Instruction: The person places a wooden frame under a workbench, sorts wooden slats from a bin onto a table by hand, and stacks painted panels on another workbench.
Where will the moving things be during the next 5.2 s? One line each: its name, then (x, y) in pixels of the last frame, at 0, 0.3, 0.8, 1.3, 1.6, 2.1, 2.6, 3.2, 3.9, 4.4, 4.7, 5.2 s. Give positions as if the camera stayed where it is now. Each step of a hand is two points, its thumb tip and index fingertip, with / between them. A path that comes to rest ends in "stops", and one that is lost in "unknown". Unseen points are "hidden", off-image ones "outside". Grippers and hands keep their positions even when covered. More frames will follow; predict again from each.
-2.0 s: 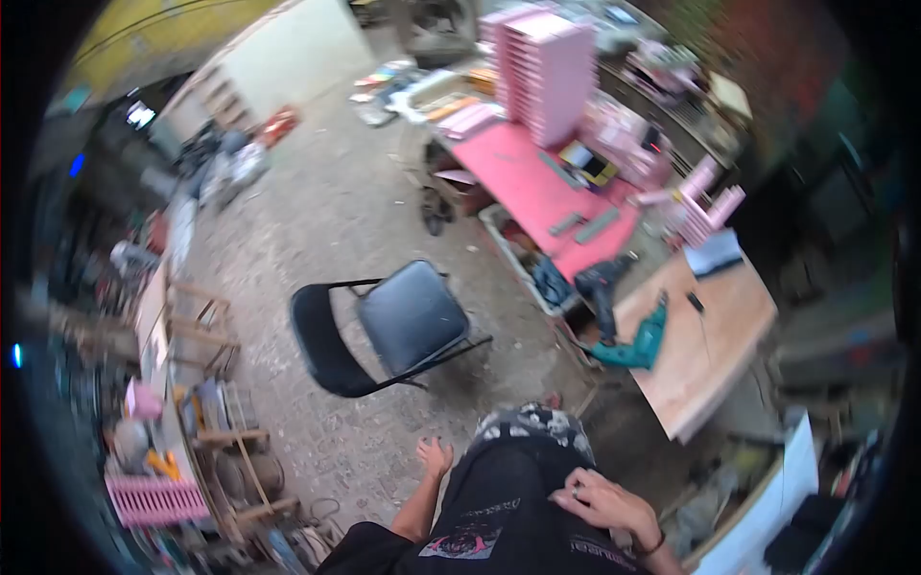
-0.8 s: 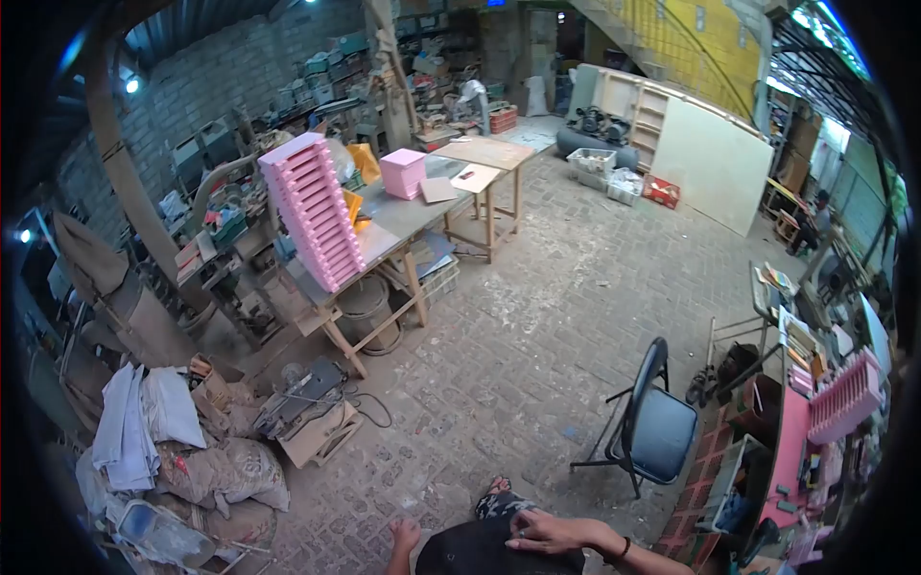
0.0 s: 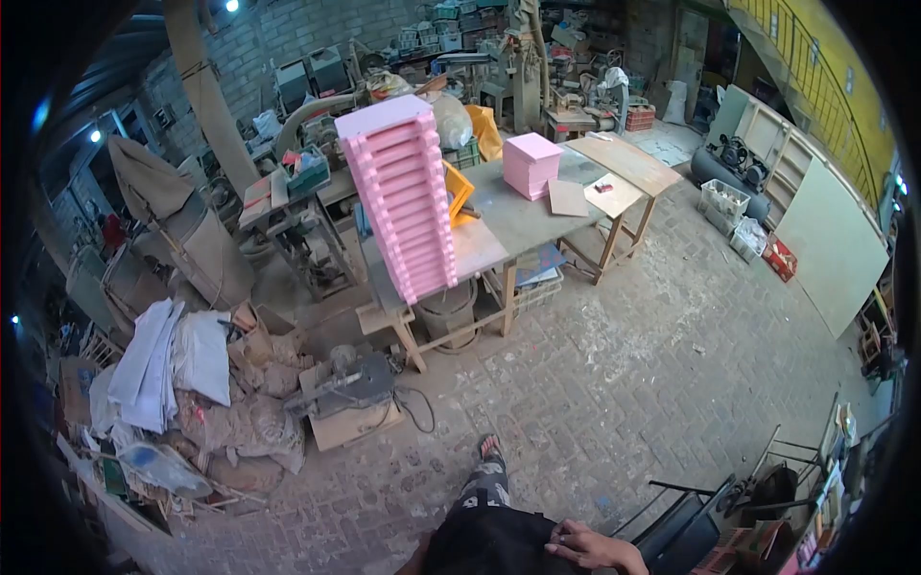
brown square board: (567, 198) (567, 198) (567, 198) (567, 198) (567, 198) (567, 198) (580, 189) (569, 207) (540, 204) (460, 182) (450, 180) (450, 180)
yellow Dunkin' box: (456, 194) (456, 194) (456, 194) (456, 194) (456, 194) (456, 194) (456, 194) (456, 194) (437, 189) (416, 199) (423, 199) (434, 201)
left hand: (444, 532)/(442, 533) (441, 439)/(441, 438) (460, 394)/(457, 396) (513, 309)/(513, 312) (542, 221)/(536, 221) (540, 189)/(526, 186) (570, 185)/(568, 181) (556, 213)/(552, 215) (471, 184)/(454, 168) (435, 187)/(422, 183) (443, 184)/(429, 179) (523, 153)/(508, 150)
right hand: (551, 553)/(543, 548) (545, 465)/(539, 463) (558, 352)/(553, 358) (600, 206)/(598, 215) (589, 170)/(585, 173) (583, 178)/(587, 179) (595, 189)/(592, 193) (585, 197)/(585, 203) (550, 187)/(546, 192) (477, 156)/(474, 167) (503, 170)/(498, 176) (567, 137)/(567, 140)

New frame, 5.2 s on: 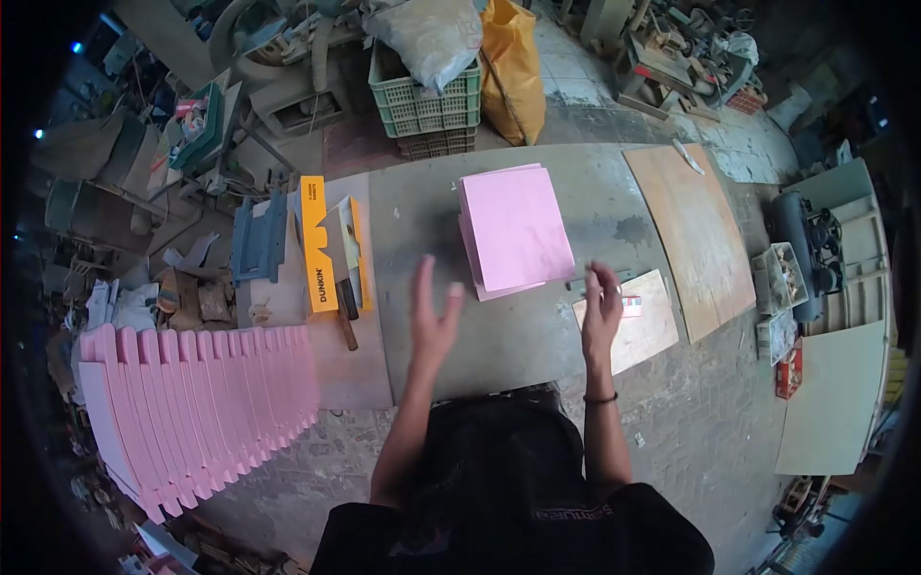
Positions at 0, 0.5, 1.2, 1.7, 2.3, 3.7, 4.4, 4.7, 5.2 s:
stack of flat pink panels: (517, 229) (517, 227) (513, 225) (515, 223) (517, 228) (481, 346) (477, 341) (479, 346) (479, 353)
left hand: (457, 290)/(429, 261) (509, 290)/(475, 249) (483, 260)/(450, 242) unknown
right hand: (594, 276)/(593, 266) (544, 274)/(572, 243) (570, 239)/(564, 224) (542, 239)/(544, 225) (540, 246)/(548, 222) (494, 373)/(494, 332) (499, 368)/(495, 328) (499, 375)/(499, 333) (497, 377)/(498, 337)

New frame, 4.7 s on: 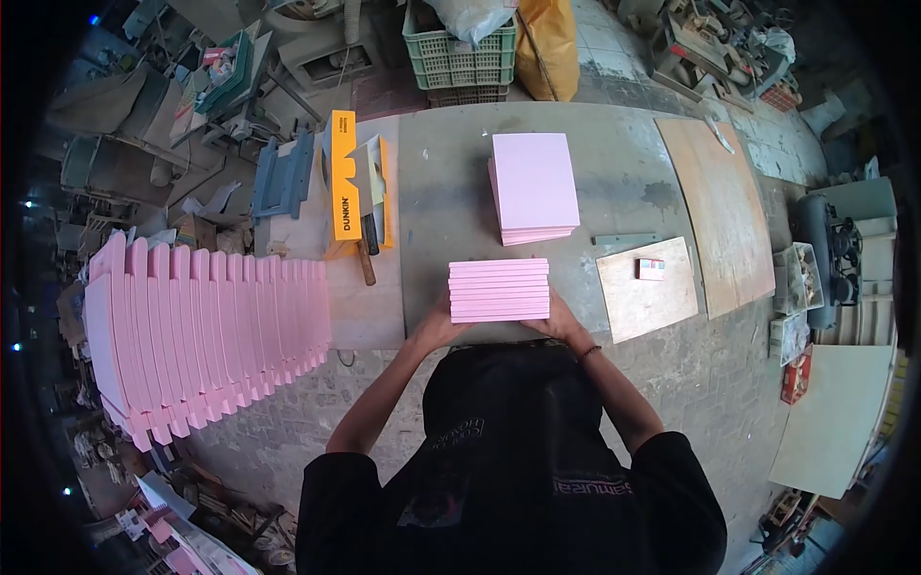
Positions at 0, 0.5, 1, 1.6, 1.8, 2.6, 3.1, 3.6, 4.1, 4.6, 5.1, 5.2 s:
stack of flat pink panels: (499, 290) (500, 297) (498, 289) (552, 173) (548, 168) (546, 166) (542, 168) (543, 166) (539, 173) stops
left hand: (476, 321)/(474, 295) (470, 319)/(469, 292) (477, 320)/(472, 274) (527, 185)/(518, 200) (525, 176)/(517, 194) (523, 171)/(506, 184) (485, 181)/(508, 185) (486, 176)/(513, 180) (449, 167)/(469, 167) (461, 175)/(480, 166) (484, 179)/(498, 176) (483, 180)/(497, 181)
right hand: (518, 320)/(522, 276) (516, 321)/(520, 280) (526, 311)/(530, 262) (582, 182)/(572, 193) (579, 169)/(567, 179) (576, 166)/(568, 184) (603, 180)/(569, 180) unknown

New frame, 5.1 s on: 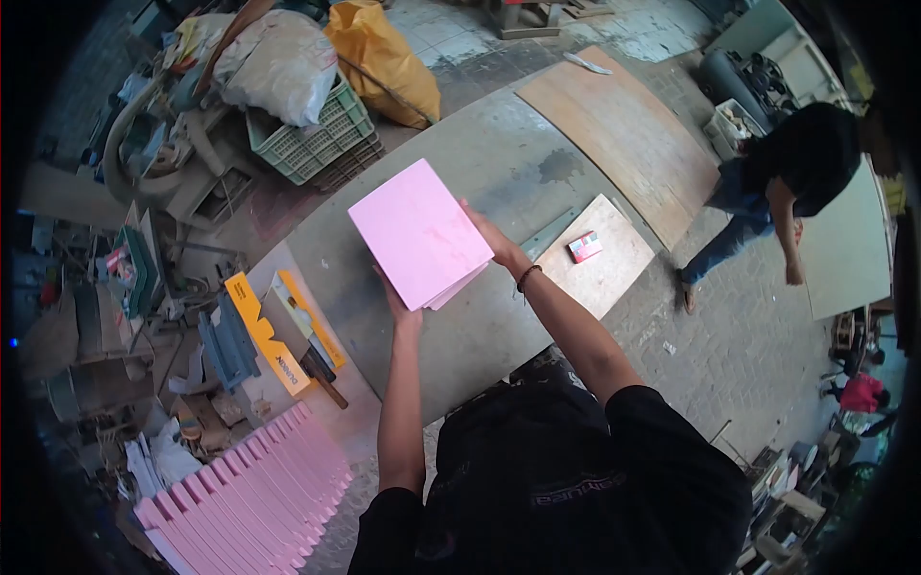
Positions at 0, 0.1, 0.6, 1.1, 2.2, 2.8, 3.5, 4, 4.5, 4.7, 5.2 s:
stack of flat pink panels: (420, 234) (419, 234) (422, 255) (420, 253) (422, 259) (422, 259) (422, 259) (422, 259) (422, 259) (422, 259) (435, 257)
left hand: (377, 271)/(392, 253) (378, 269)/(395, 256) (406, 278)/(416, 267) (412, 282)/(414, 271) (523, 405)/(529, 406) (546, 450)/(553, 448) (456, 510)/(464, 502) (502, 490)/(497, 487) (463, 401)/(460, 392) (428, 376)/(444, 359) (406, 341)/(417, 310)
right hand: (461, 203)/(440, 206) (463, 202)/(444, 204) (465, 220)/(443, 229) (466, 223)/(444, 233) (552, 352)/(569, 354) (569, 400)/(575, 393) (487, 446)/(490, 440) (489, 447)/(486, 441) (531, 300)/(527, 305) (487, 191)/(480, 200) (353, 235)/(380, 238)

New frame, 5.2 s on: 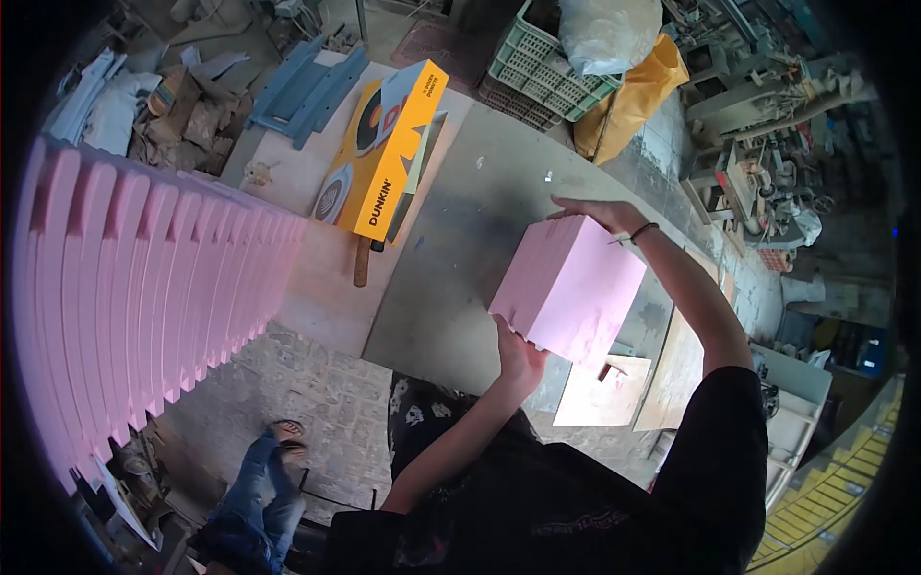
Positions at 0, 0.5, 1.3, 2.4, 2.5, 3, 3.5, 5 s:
stack of flat pink panels: (578, 287) (578, 290) (565, 294) (559, 294) (558, 293) (585, 295) (590, 301) hidden
left hand: (496, 313)/(523, 299) (507, 313)/(523, 303) (567, 188)/(587, 215) (553, 179)/(565, 219) (545, 182)/(563, 214) (556, 257)/(552, 244) (578, 267)/(569, 244) (414, 493)/(413, 484)
right hand: (560, 198)/(555, 219) (554, 212)/(544, 219) (648, 239)/(609, 220) (639, 232)/(610, 238) (640, 240)/(611, 236) (646, 308)/(636, 278) (640, 311)/(635, 280) (395, 442)/(396, 431)

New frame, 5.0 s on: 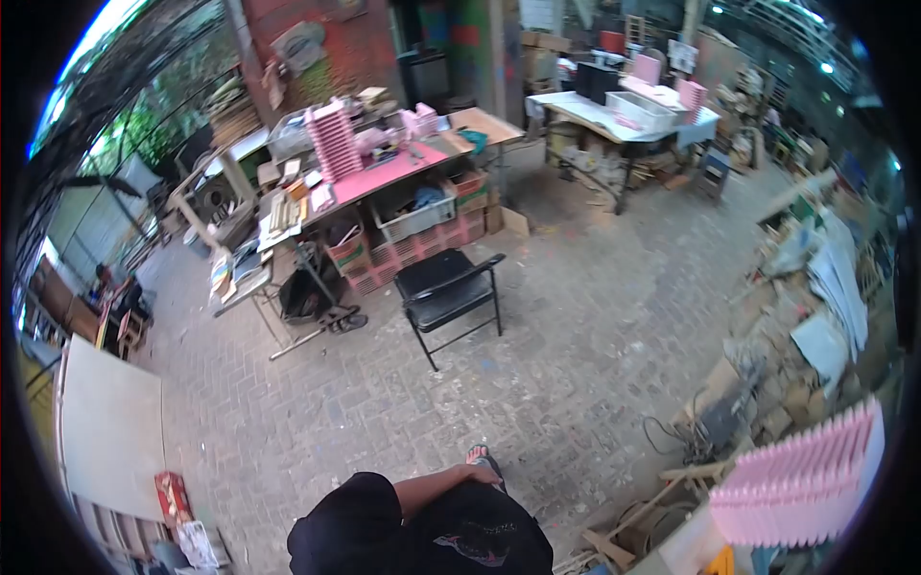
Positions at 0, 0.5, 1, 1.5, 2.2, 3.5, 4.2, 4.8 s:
left hand: (497, 490)/(495, 486) (409, 411)/(408, 414) (469, 432)/(466, 436) (509, 364)/(503, 367) (479, 311)/(481, 316) (532, 248)/(529, 257) (498, 218)/(495, 225) (494, 206)/(495, 215)
right hand: (576, 528)/(575, 528) (550, 435)/(548, 441) (570, 364)/(570, 375) (607, 278)/(605, 269) (548, 57)/(553, 58) (499, 124)/(494, 126) (523, 136)/(527, 149) unknown

